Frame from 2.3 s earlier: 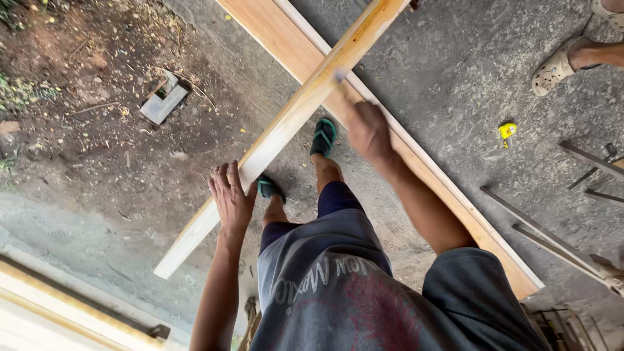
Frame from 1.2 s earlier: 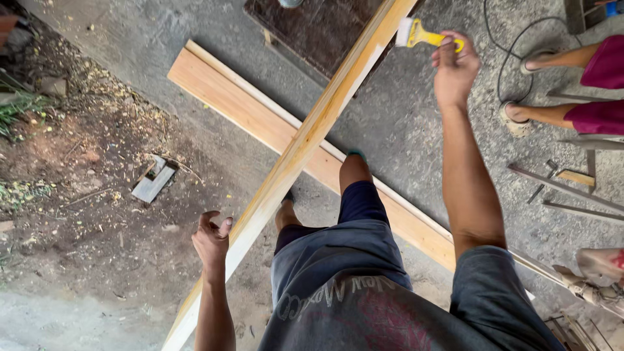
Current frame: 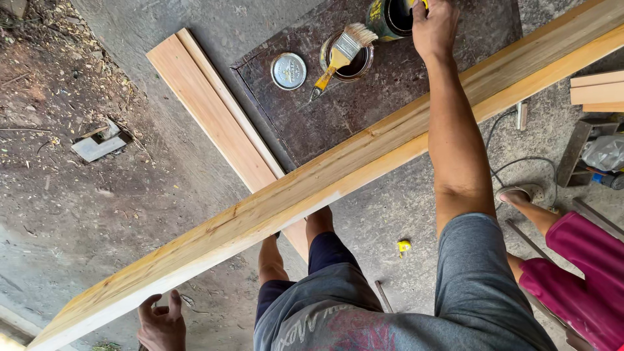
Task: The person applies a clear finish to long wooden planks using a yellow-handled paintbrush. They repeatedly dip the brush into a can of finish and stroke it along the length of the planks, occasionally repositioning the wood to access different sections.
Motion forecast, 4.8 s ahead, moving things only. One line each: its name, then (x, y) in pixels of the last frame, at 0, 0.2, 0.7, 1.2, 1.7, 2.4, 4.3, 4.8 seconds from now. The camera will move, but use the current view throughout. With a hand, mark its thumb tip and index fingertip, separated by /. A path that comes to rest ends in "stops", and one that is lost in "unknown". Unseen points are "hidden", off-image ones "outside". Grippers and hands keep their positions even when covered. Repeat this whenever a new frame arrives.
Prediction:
small yellow-handled paintbrush with white bristles: (415, 3) (418, 8) (456, 123) (333, 217) (282, 247) (383, 185) hidden (437, 6)
left hand: (174, 291)/(158, 301) (173, 291)/(160, 300) (161, 277)/(147, 278) (149, 292)/(123, 280) (148, 300)/(123, 287) (159, 287)/(135, 271) (214, 334)/(182, 334) (226, 330)/(195, 328)
right hand: (420, 3)/outside (439, 1)/(442, 16) (478, 139)/(476, 131) (353, 227)/(353, 219) (303, 254)/(304, 245) (400, 192)/(396, 186) unknown

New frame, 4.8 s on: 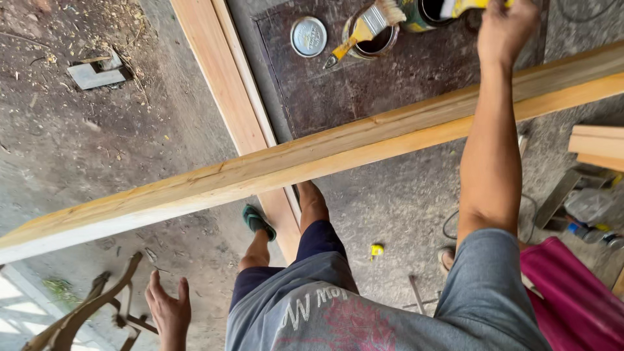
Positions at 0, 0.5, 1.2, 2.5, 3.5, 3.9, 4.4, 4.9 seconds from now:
small yellow-handled paintbrush with white bristles: (470, 4) (490, 56) (233, 220) (89, 242) outside (54, 251) (106, 239) (98, 246)
left hand: (185, 278)/(154, 269) (185, 276)/(158, 266) outside (7, 280)/outside outside outside outside outside
right hand: outside (521, 77)/(519, 69) (255, 230)/(251, 224) (98, 250)/(98, 243) outside/(1, 265) (60, 257)/(61, 251) (116, 248)/(115, 242) (110, 254)/(110, 248)

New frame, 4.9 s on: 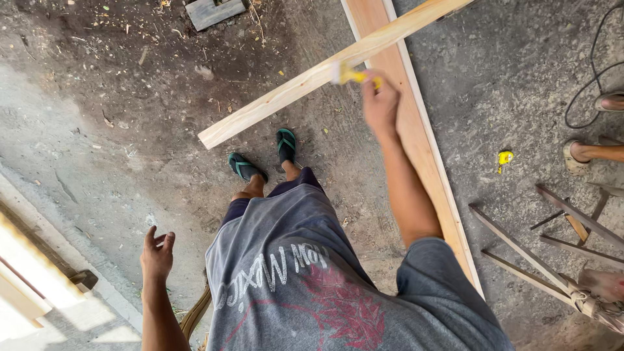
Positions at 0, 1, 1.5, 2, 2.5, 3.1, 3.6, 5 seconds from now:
small yellow-handled paintbrush with white bristles: (355, 76) (262, 129) (184, 155) (182, 154) (274, 127) (387, 63) (497, 41) outside
left hand: (172, 231)/(152, 223) (166, 223)/(148, 212) (129, 234)/(111, 223) (123, 230)/(107, 218) (127, 208)/(116, 194) (220, 172)/(215, 159) (336, 105)/(333, 92) outside
right hand: (375, 78)/(372, 71) (273, 131)/(272, 123) (185, 176)/(178, 167) (189, 173)/(183, 163) (275, 135)/(276, 125) (384, 72)/(387, 63) (504, 57)/(503, 51) outside

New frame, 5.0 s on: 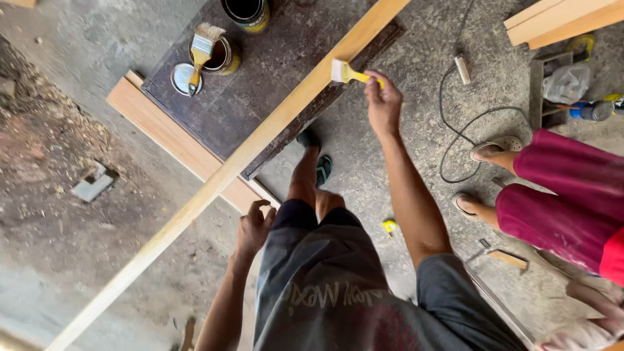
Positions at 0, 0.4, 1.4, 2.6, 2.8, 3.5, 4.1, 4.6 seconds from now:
small yellow-handled paintbrush with white bristles: (356, 75) (388, 43) outside outside outside outside outside outside
left hand: (273, 209)/(266, 203) (285, 129)/(277, 119) (261, 75)/(240, 59) (200, 135)/(191, 127) (200, 129)/(190, 119) (223, 100)/(215, 91) (242, 75)/(234, 64) (240, 72)/(232, 63)
right hand: (374, 80)/(370, 73) (408, 40)/(402, 37) outside unknown

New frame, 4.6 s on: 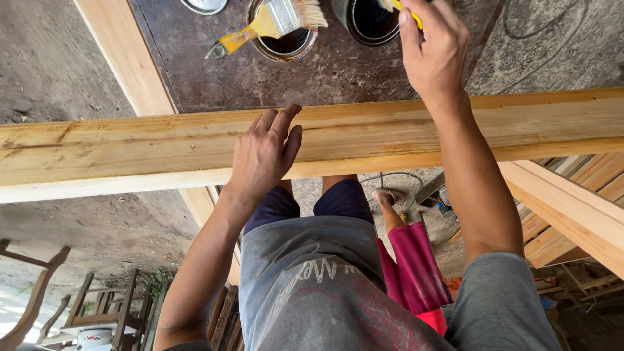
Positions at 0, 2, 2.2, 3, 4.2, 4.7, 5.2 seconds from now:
small yellow-handled paintbrush with white bristles: (402, 8) hidden (465, 58) (519, 114) (585, 107) outside hidden
left hand: (299, 129)/(296, 108) (350, 121)/(341, 98) (343, 131)/(342, 112) (349, 116)/(349, 97) (360, 118)/(364, 100) (455, 123)/(462, 104) (476, 123)/(484, 104)

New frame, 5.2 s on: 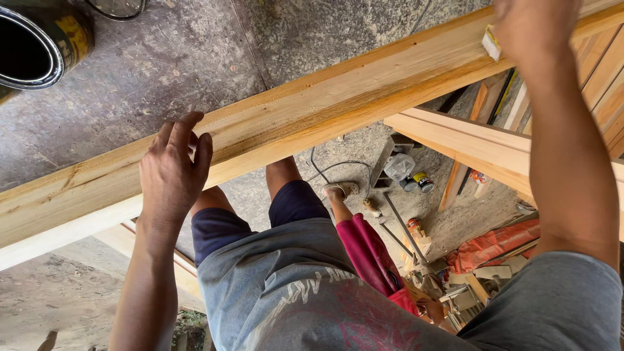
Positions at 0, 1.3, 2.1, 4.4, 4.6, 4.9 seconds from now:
small yellow-handled paintbrush with white bristles: hidden (27, 30) (36, 30) outside outside outside
left hand: (207, 134)/(199, 112) (28, 229)/(6, 211) (35, 217)/(15, 197) (483, 30)/(444, 28) (497, 24)/(455, 28) (488, 28)/(446, 33)

